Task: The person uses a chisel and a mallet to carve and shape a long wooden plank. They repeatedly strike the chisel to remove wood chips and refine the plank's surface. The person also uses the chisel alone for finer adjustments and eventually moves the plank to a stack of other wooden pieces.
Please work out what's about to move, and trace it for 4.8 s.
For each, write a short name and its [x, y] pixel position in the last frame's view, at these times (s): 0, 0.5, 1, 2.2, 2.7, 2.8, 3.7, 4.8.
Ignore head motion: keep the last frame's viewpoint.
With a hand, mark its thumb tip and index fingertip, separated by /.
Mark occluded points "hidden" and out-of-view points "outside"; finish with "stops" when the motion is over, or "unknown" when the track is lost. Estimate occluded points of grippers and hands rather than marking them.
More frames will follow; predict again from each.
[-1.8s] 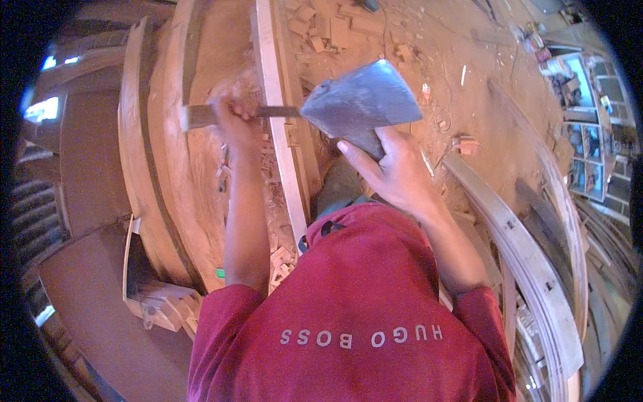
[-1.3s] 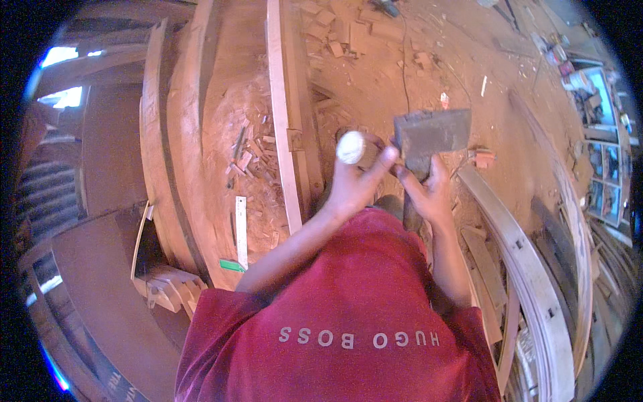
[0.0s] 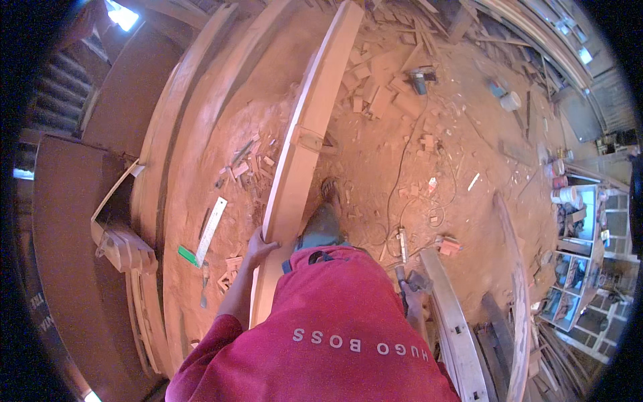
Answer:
steel hatchet with wooden handle: [413, 284] [408, 281] [416, 285] [404, 278] [413, 261] [414, 254] [368, 201] [349, 206]
wood-handled chisel: [401, 275] [394, 274] [407, 288] [390, 276] [397, 259] [396, 250] [223, 162] [237, 168]
long notched wooden plank: [301, 156] [295, 154] [311, 172] [297, 162] [292, 168] [288, 177] [259, 183] [259, 183]
left hand: [278, 245]/[269, 229] [291, 236]/[259, 207] [304, 260]/[276, 226] [279, 252]/[263, 239] [274, 269]/[257, 256] [273, 278]/[256, 264] [231, 155]/[228, 150] [246, 154]/[239, 155]
right hand: [402, 283]/[406, 284] [398, 281]/[404, 278] [401, 287]/[406, 286] [392, 280]/[395, 283] [399, 263]/[402, 265] [399, 258]/[404, 260] [342, 219]/[356, 211] [322, 228]/[337, 219]

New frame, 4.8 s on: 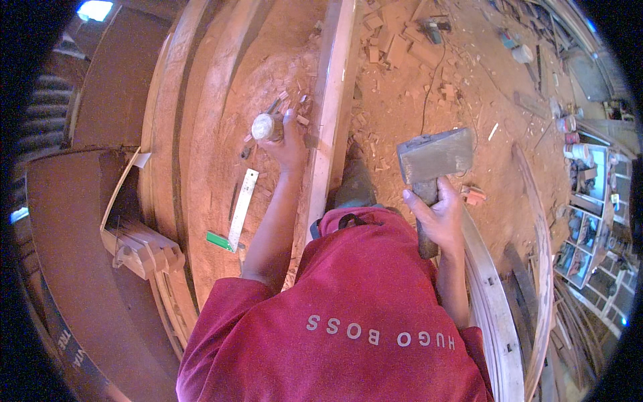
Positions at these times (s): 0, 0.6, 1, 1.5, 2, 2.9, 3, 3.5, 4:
steel hatchet with wooden handle: [432, 167] [416, 162] [403, 140] [297, 100] [259, 92] [295, 133] [301, 117] [299, 116] [336, 91]
wood-handled chisel: [278, 130] [280, 131] [284, 128] [279, 130] [274, 129] [292, 137] [293, 134] [295, 139] [300, 138]
left hand: [287, 112]/[279, 115] [293, 115]/[278, 115] [302, 114]/[295, 114] [305, 114]/[296, 111] [307, 119]/[296, 113] [313, 126]/[301, 115] [313, 125]/[301, 115] [311, 133]/[307, 122] [315, 129]/[309, 130]
right hand: [406, 193]/[417, 181] [395, 193]/[405, 179] [386, 178]/[397, 158] [323, 140]/[331, 113] [310, 135]/[319, 114] [321, 147]/[327, 126] [329, 141]/[333, 121] [324, 153]/[330, 130] [343, 115]/[352, 106]

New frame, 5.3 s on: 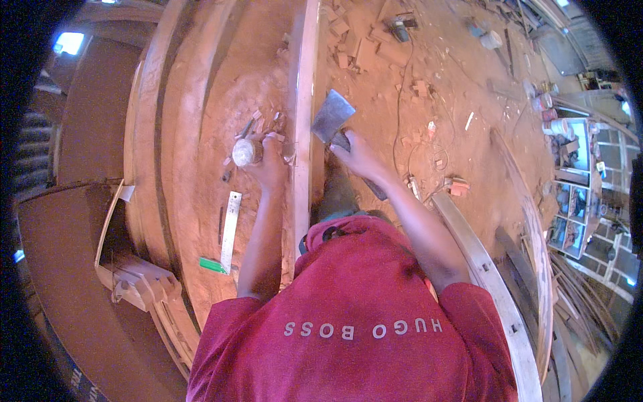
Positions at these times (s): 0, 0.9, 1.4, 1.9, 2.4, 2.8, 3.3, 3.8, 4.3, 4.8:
steel hatchet with wooden handle: [334, 123] [349, 117] [295, 47] [225, 101] [283, 111] [286, 123] [334, 115] [411, 188] [390, 192] [389, 191]
wood-handled chisel: [256, 153] [262, 141] [253, 130] [242, 129] [272, 141] [274, 145] [234, 138] [249, 151] [259, 159] [255, 162]
left hand: [270, 134]/[268, 135] [276, 126]/[266, 126] [285, 120]/[278, 116] [290, 125]/[282, 116] [293, 131]/[281, 118] [297, 135]/[286, 123] [247, 128]/[241, 130] [261, 133]/[257, 139] [270, 139]/[268, 149] [265, 141]/[263, 152]
right hand: [332, 147]/[342, 141] [343, 146]/[350, 137] [295, 129]/[305, 91] [278, 141]/[283, 111] [307, 139]/[313, 120] [315, 146]/[319, 125] [335, 151]/[346, 137] [400, 208]/[405, 209] [381, 215]/[388, 210] [380, 216]/[389, 212]

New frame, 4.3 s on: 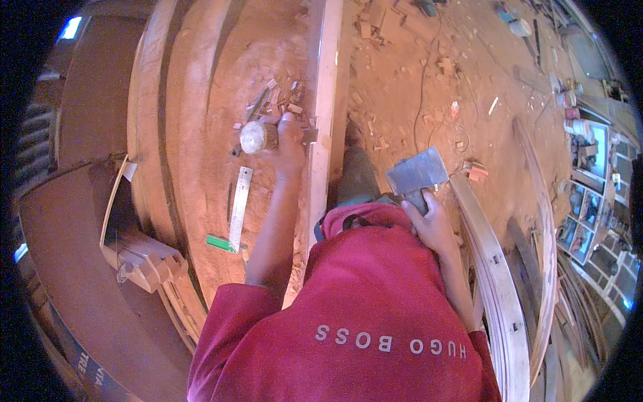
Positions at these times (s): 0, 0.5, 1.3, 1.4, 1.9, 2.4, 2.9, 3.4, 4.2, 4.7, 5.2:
steel hatchet with wooden handle: [416, 179] [415, 178] [413, 176] [412, 176] [400, 142] [362, 107] [271, 134] [268, 130] [408, 155] [404, 157] [397, 137]
wood-handled chisel: [271, 137] [267, 140] [279, 130] [277, 130] [273, 130] [274, 139] [263, 147] [266, 143] [269, 117] [271, 106] [274, 107]
left hand: [285, 115]/[283, 125] [279, 117]/[277, 129] [291, 112]/[284, 113] [292, 111]/[281, 110] [289, 113]/[271, 110] [291, 117]/[277, 113] [295, 122]/[285, 116] [292, 125]/[285, 119] [286, 98]/[281, 103] [285, 88]/[263, 93] [287, 90]/[266, 94]
right hand: [405, 205]/[412, 198] [404, 205]/[412, 200] [404, 203]/[413, 193] [404, 203]/[412, 193] [396, 180]/[404, 160] [373, 166]/[381, 137] [328, 150]/[327, 128] [336, 145]/[337, 124] [398, 190]/[403, 180] [396, 193]/[403, 185] [391, 179]/[397, 162]

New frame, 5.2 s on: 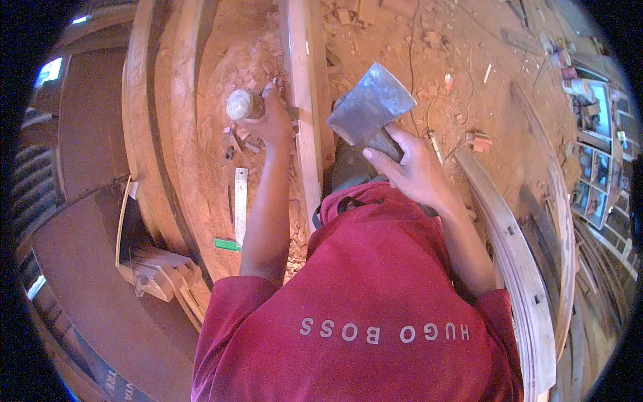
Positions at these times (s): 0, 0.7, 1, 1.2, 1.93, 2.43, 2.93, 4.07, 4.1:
steel hatchet with wooden handle: [370, 112] [185, 68] [171, 76] [229, 93] [238, 85] [276, 65] [371, 86] [314, 64] [298, 57]
wood-handled chisel: [253, 106] [238, 113] [241, 112] [243, 111] [252, 109] [253, 118] [253, 118] [255, 110] [256, 110]
left hand: [262, 87]/[243, 94] [272, 88]/[254, 87] [274, 88]/[256, 86] [278, 85]/[260, 81] [283, 87]/[265, 80] [273, 106]/[264, 102] [264, 100]/[264, 105] [277, 90]/[265, 88] [278, 91]/[265, 88]
right hand: [369, 154]/[376, 137] [253, 113]/[262, 80] [252, 116]/[261, 89] [278, 111]/[283, 87] [274, 108]/[279, 82] [307, 109]/[312, 78] [371, 129]/[381, 107] [325, 120]/[339, 93] [313, 118]/[325, 89]

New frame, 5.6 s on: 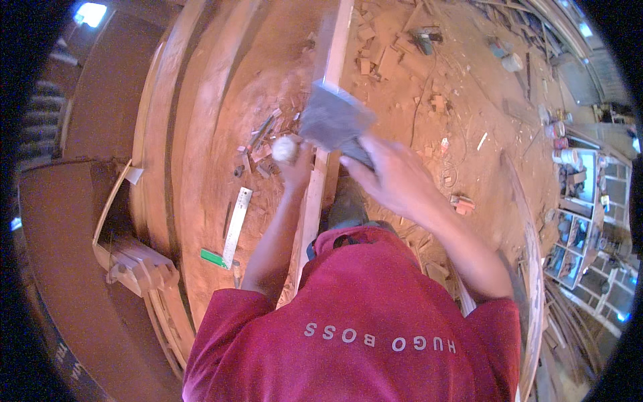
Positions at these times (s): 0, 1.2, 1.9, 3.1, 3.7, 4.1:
steel hatchet with wooden handle: [337, 123] [410, 136] [398, 167] [379, 175] [448, 144] [426, 147]
wood-handled chisel: [290, 150] [328, 167] [334, 165] [330, 166] [335, 158] [338, 145]
left hand: [302, 140]/[296, 135] [346, 168]/[332, 164] [352, 165]/[340, 164] [348, 166]/[337, 164] [357, 157]/[345, 153] [354, 147]/[341, 145]
right hand: [351, 162]/[360, 142] [386, 177]/[413, 164] [389, 197]/[397, 182] [382, 204]/[388, 190] [416, 184]/[444, 166] [379, 187]/[416, 156]

